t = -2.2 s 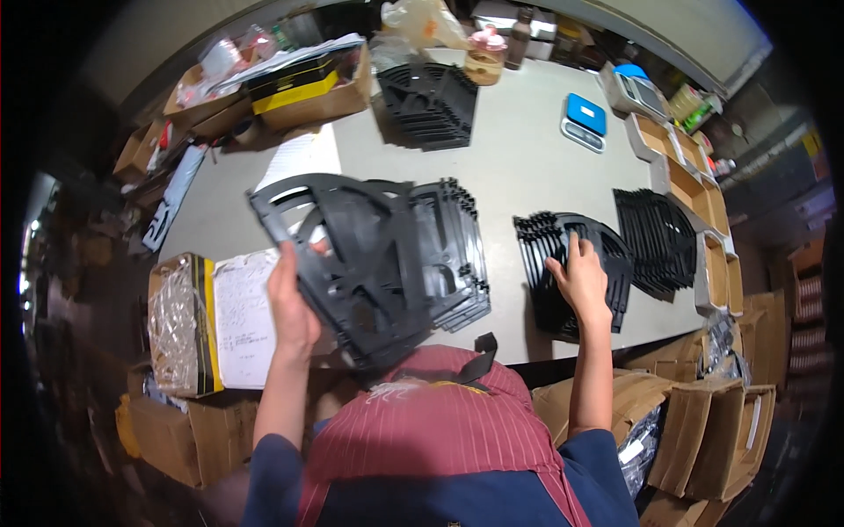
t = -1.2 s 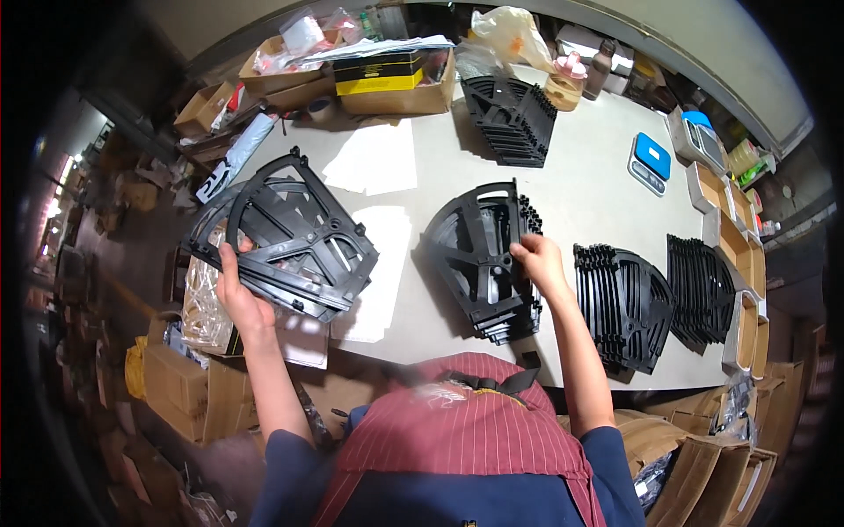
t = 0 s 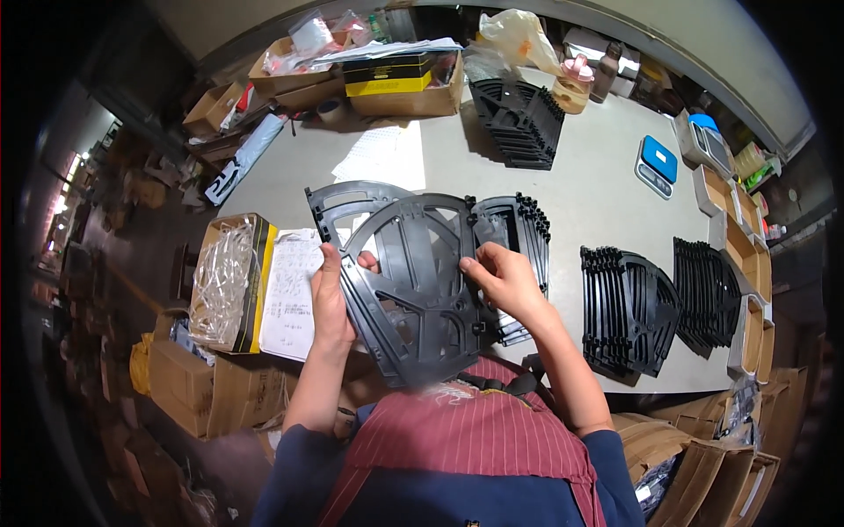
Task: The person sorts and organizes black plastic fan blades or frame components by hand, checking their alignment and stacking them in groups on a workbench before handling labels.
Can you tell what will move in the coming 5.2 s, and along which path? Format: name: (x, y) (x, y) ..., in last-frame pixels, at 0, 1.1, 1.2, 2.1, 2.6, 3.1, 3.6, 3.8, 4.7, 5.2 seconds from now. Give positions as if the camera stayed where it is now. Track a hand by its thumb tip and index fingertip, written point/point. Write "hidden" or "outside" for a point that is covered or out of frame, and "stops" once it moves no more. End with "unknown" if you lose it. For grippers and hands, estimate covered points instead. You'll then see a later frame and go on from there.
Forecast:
small bunch of black fan-shaped frames: (389, 279) (369, 260) (369, 261) (318, 263) (411, 246) (476, 228) (437, 241) (476, 244) (490, 252) (501, 250)
black fan-shaped frame: (419, 281) (408, 258) (417, 245) (639, 222) (642, 302) (653, 306) hidden hidden hidden hidden
black fan-shaped frame: hidden hidden hidden hidden hidden (530, 253) (637, 293) (638, 300) stops
left hand: (324, 247)/(362, 256) (304, 240)/(345, 250) (306, 241)/(344, 251) (249, 262)/(275, 266) (336, 214)/(369, 227) (434, 222)/(468, 233) (378, 216)/(408, 230) (423, 216)/(452, 221) (412, 277)/(399, 255) (453, 277)/(448, 292)
right hand: (468, 262)/(483, 263) (465, 250)/(474, 253) (478, 242)/(481, 247) (593, 230)/(606, 224) (623, 299)/(625, 293) (605, 275)/(608, 269) (677, 307)/(683, 302) (656, 296)/(672, 281) (534, 273)/(537, 258) (517, 288)/(523, 280)

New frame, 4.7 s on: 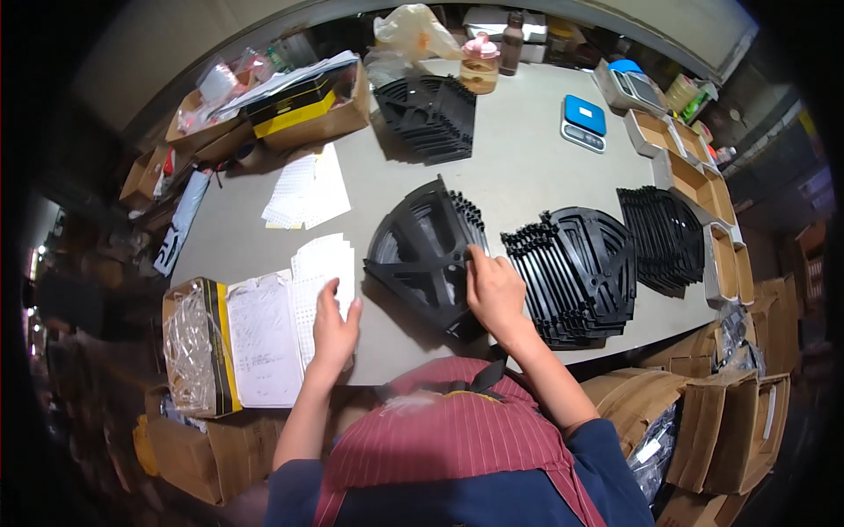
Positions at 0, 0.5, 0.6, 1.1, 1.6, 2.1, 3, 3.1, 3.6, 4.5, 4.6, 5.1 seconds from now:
stack of black fan-shaped frames: (429, 261) (429, 261) (429, 261) (429, 261) (433, 268) (393, 225) (379, 212) stops
stack of black fan-shaped frames: (574, 275) (574, 275) (574, 275) (574, 275) (574, 275) (574, 275) (574, 275) (574, 275) (574, 275) (558, 206) (551, 192) (547, 194)
black fan-shaped frame: (595, 265) (595, 265) (595, 265) (595, 265) (595, 265) (595, 265) (595, 265) (595, 265) (595, 265) (574, 197) (565, 181) (581, 166)
white sticker label sheet: (320, 283) (320, 283) (320, 283) (320, 283) (320, 283) (320, 283) (307, 323) (314, 330) (335, 326) (443, 276) (452, 280) (424, 339)
left hand: (355, 301)/(338, 284) (395, 291)/(396, 306) (405, 294)/(404, 309) (406, 306)/(412, 313) (417, 310)/(424, 316) (377, 249)/(386, 248) (327, 294)/(316, 270) (327, 293)/(322, 278) (322, 308)/(317, 300) (370, 303)/(377, 280) (374, 317)/(394, 301) (383, 349)/(408, 329)
right hand: (471, 267)/(470, 252) (461, 285)/(464, 277) (466, 283)/(471, 271) (467, 298)/(466, 281) (485, 298)/(503, 265) (431, 285)/(448, 229) (469, 286)/(460, 259) (470, 290)/(462, 267) (483, 305)/(477, 289) (567, 269)/(608, 241) (578, 244)/(608, 211) (551, 185)/(561, 182)

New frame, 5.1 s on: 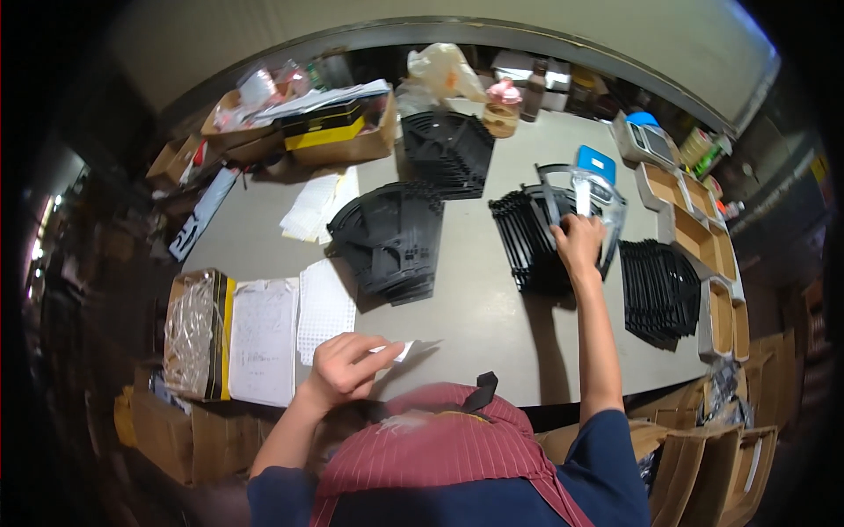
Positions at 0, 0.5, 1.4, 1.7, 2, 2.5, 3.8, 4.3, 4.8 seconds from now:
stack of black fan-shaped frames: (543, 237) (543, 237) (540, 243) (515, 262) (503, 264) stops
black fan-shaped frame: (582, 215) (500, 311) (560, 235) (539, 253) (568, 264) (591, 333) stops
white sticker label sheet: (402, 350) (384, 309) (405, 322) (423, 327) (434, 329) (458, 339) (431, 343) (440, 338) (440, 344)
left hand: (371, 361)/(396, 347) (386, 307)/(383, 270) (406, 318)/(409, 293) (421, 321)/(427, 300) (428, 324)/(436, 302) (450, 332)/(455, 291) (439, 337)/(447, 321) (440, 326)/(445, 311) (436, 333)/(443, 319)
right hand: (552, 231)/(563, 229) (467, 335)/(482, 333) (542, 239)/(548, 239) (507, 258)/(516, 261) (537, 271)/(545, 273) (560, 329)/(573, 316) (459, 340)/(460, 325) (480, 311)/(484, 301) (533, 236)/(545, 230)

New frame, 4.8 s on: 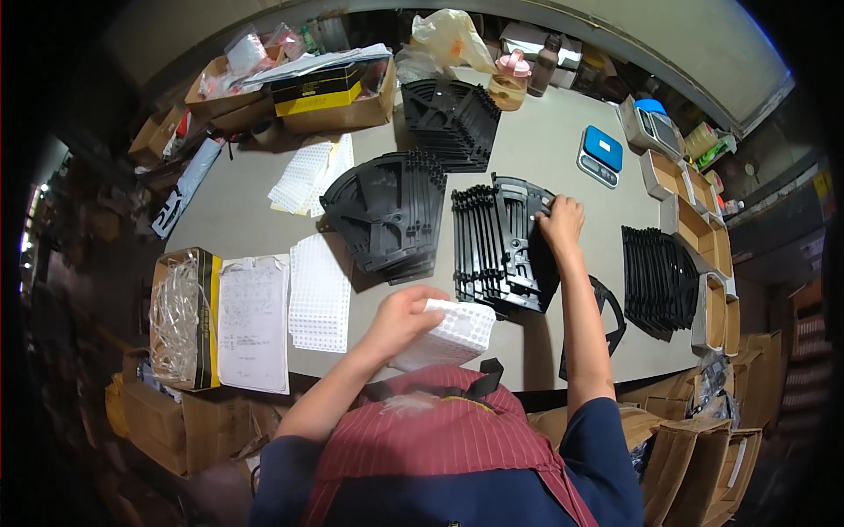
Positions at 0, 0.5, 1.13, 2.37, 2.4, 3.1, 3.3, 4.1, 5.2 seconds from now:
black fan-shaped frame: (527, 237) (527, 237) (527, 237) (527, 237) (527, 237) (527, 237) (527, 237) (586, 237) (597, 323)
white sticker label sheet: (451, 332) (461, 330) (470, 326) (467, 327) (466, 328) (468, 336) (465, 335) (455, 328) (465, 330)
left hand: (443, 317)/(450, 302) (452, 308)/(460, 298) (470, 325)/(477, 308) (471, 326)/(477, 311) (471, 326)/(477, 312) (463, 321)/(470, 309) (460, 322)/(467, 310) (444, 311)/(453, 303) (468, 317)/(478, 297)
right hand: (539, 215)/(553, 210) (487, 270)/(492, 253) (489, 325)/(497, 316) (486, 327)/(492, 319) (485, 327)/(492, 319) (602, 314)/(606, 308) (610, 298)/(613, 297) (584, 246)/(598, 236) (484, 316)/(481, 303)

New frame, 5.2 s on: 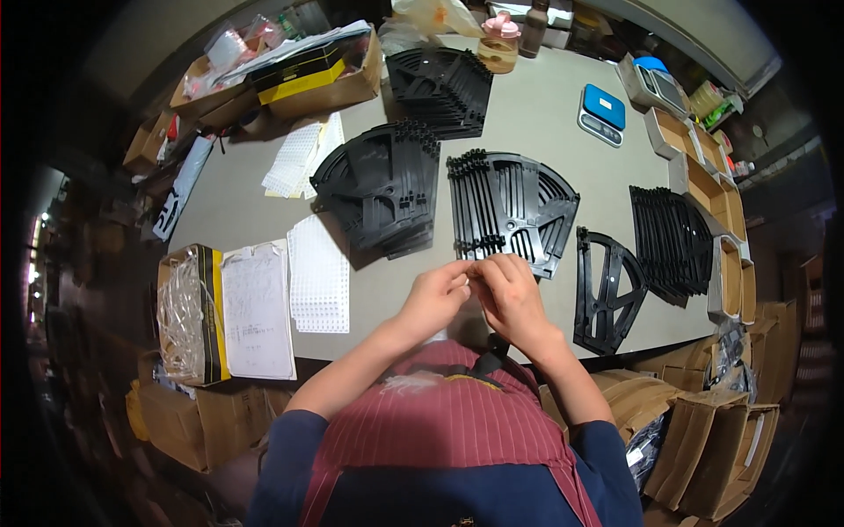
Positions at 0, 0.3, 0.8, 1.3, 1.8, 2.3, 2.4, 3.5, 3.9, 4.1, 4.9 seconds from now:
black fan-shaped frame: (530, 211) (530, 211) (530, 211) (530, 211) (530, 211) (530, 211) (530, 211) (576, 205) (618, 288) stops
white sticker label sheet: (464, 303) (464, 304) (462, 296) (456, 299) (454, 297) (455, 297) (449, 294) (444, 301) (441, 298) (449, 297) (421, 303)
left hand: (467, 289)/(477, 268) (465, 291)/(478, 268) (461, 293)/(476, 268) (463, 291)/(477, 264) (455, 288)/(473, 265) (459, 291)/(473, 266) (451, 288)/(465, 264) (419, 292)/(429, 267) (416, 285)/(427, 263) (424, 286)/(435, 263) (392, 294)/(398, 268)
right hand: (483, 287)/(478, 273) (486, 292)/(477, 271) (481, 285)/(475, 270) (473, 283)/(469, 272) (474, 286)/(463, 269) (473, 291)/(465, 275) (475, 291)/(465, 272) (576, 203)/(595, 216) (617, 284)/(632, 288) (601, 261)/(620, 265) (516, 196)/(537, 183)

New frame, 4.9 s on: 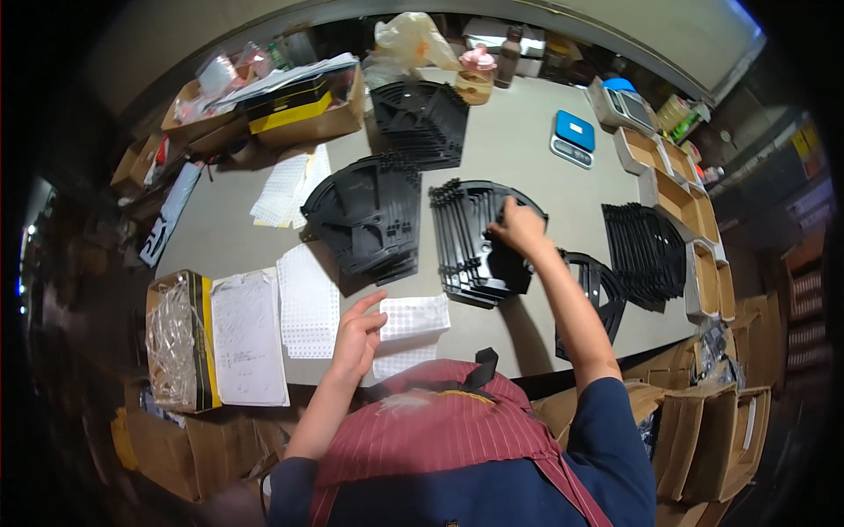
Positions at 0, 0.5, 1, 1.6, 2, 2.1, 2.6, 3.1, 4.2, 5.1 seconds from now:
black fan-shaped frame: (504, 235) (616, 300) (600, 304) (600, 304) (600, 304) (600, 304) (600, 304) (600, 304) (600, 304) hidden
black fan-shaped frame: hidden (502, 237) (502, 237) (502, 237) (502, 237) (502, 237) (502, 237) (500, 235) (547, 290) (606, 310)
white sticker label sheet: (411, 325) (417, 324) (461, 319) (431, 323) (434, 327) (433, 329) (448, 330) (443, 327) (457, 337) (474, 333)
left hand: (383, 317)/(388, 293) (396, 310)/(399, 284) (447, 311)/(447, 280) (424, 321)/(416, 287) (421, 309)/(412, 277) (421, 308)/(415, 276) (442, 310)/(436, 305) (438, 301)/(437, 295) (456, 312)/(453, 306) (469, 312)/(463, 310)
right hand: (496, 222)/(515, 209) (612, 294)/(628, 275) (497, 311)/(496, 280) (445, 328)/(438, 291) (447, 330)/(440, 306) (446, 332)/(438, 318) (458, 309)/(462, 291) (498, 232)/(501, 225) (556, 263)/(565, 255) (600, 297)/(614, 276)

